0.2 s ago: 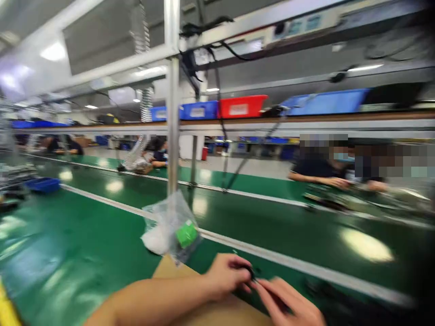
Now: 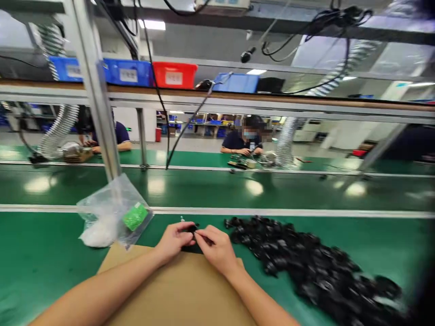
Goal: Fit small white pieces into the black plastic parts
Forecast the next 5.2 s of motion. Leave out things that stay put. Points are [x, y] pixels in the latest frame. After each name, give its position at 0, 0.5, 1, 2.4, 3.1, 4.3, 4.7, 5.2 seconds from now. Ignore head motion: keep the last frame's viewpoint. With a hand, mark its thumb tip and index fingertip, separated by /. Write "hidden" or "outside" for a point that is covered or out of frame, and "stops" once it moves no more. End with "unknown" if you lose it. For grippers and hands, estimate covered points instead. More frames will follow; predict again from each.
left hand: [196, 237]/[195, 224] [198, 240]/[196, 227] [197, 237]/[196, 226] [179, 228]/[184, 221] [178, 224]/[183, 217] [173, 220]/[174, 226] [184, 225]/[182, 230] [198, 232]/[193, 241]
right hand: [200, 234]/[195, 236] [200, 234]/[194, 235] [200, 233]/[196, 236] [221, 233]/[215, 221] [201, 233]/[196, 225] [199, 239]/[198, 240] [201, 234]/[200, 236] [199, 234]/[197, 237]

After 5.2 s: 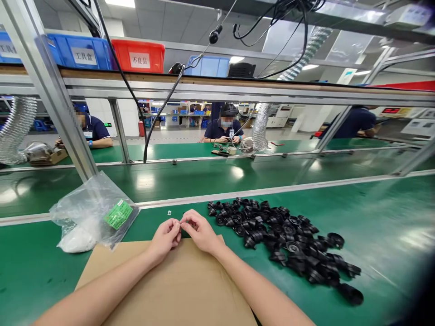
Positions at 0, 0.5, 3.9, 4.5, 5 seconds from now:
handful of black plastic parts: hidden hidden [129, 246] [147, 216] [143, 219]
left hand: [182, 221]/[178, 230] [180, 219]/[178, 228] [132, 247]/[135, 245] [139, 231]/[151, 221] [153, 219]/[160, 209]
right hand: [183, 222]/[181, 226] [181, 224]/[174, 223] [182, 238]/[180, 239] stops

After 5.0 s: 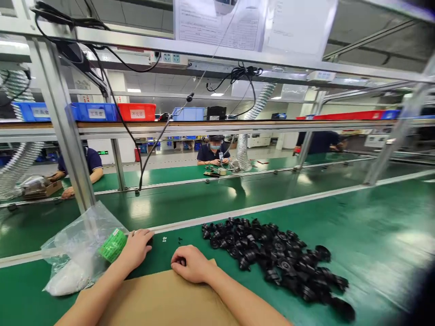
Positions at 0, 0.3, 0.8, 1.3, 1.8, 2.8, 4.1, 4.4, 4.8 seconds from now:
black plastic part: hidden [153, 240] [169, 249] [171, 251] [171, 248] [171, 250] [181, 248] hidden hidden
left hand: [147, 247]/[154, 235] [154, 245]/[158, 240] [173, 254]/[170, 243] [175, 258]/[176, 246] [174, 256]/[171, 240] [169, 255]/[169, 235] [170, 254]/[170, 234] [159, 246]/[163, 239] [156, 246]/[163, 238]
right hand: [175, 265]/[172, 266] [174, 257]/[173, 257] [175, 250]/[173, 253] [176, 251]/[173, 258] [177, 249]/[179, 262] [175, 252]/[172, 251] [185, 247]/[186, 252] [197, 240]/[192, 232] [185, 248]/[178, 242]

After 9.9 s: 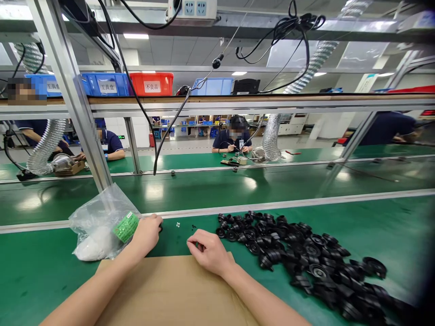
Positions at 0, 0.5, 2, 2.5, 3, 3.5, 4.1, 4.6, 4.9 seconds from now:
black plastic part: [160, 227] [186, 238] [187, 238] [186, 239] hidden hidden hidden hidden hidden
left hand: [158, 227]/[162, 228] [188, 241]/[188, 230] [186, 242]/[190, 235] [186, 242]/[190, 238] [173, 234]/[176, 226] [173, 234]/[176, 227] [176, 231]/[175, 231] [185, 233]/[181, 236] [190, 234]/[189, 243]
right hand: [192, 242]/[190, 248] [192, 239]/[187, 243] [192, 241]/[188, 241] [191, 242]/[193, 249] [203, 234]/[198, 227] [195, 240]/[193, 233] [195, 242]/[198, 240] [203, 240]/[201, 240] [197, 233]/[196, 236]

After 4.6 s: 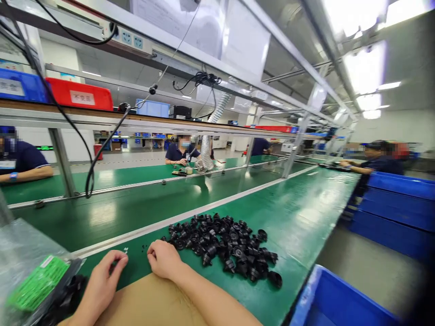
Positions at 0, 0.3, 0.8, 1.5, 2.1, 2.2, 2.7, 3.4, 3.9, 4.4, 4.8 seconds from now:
left hand: [129, 259]/[126, 263] [135, 257]/[135, 269] [135, 256]/[135, 271] [138, 261]/[136, 272] [136, 262]/[132, 273] [136, 261]/[132, 272] [138, 262]/[134, 270] [83, 281]/[90, 263] [84, 280]/[92, 269] [129, 252]/[136, 252] [127, 252]/[135, 251]
right hand: [152, 258]/[150, 259] [144, 253]/[143, 256] [137, 259]/[137, 265] [140, 262]/[139, 266] [136, 265]/[129, 271] [136, 264]/[129, 269] [139, 263]/[135, 270] [139, 271]/[137, 277] [139, 268]/[138, 276] [137, 263]/[133, 271] [138, 260]/[136, 272]

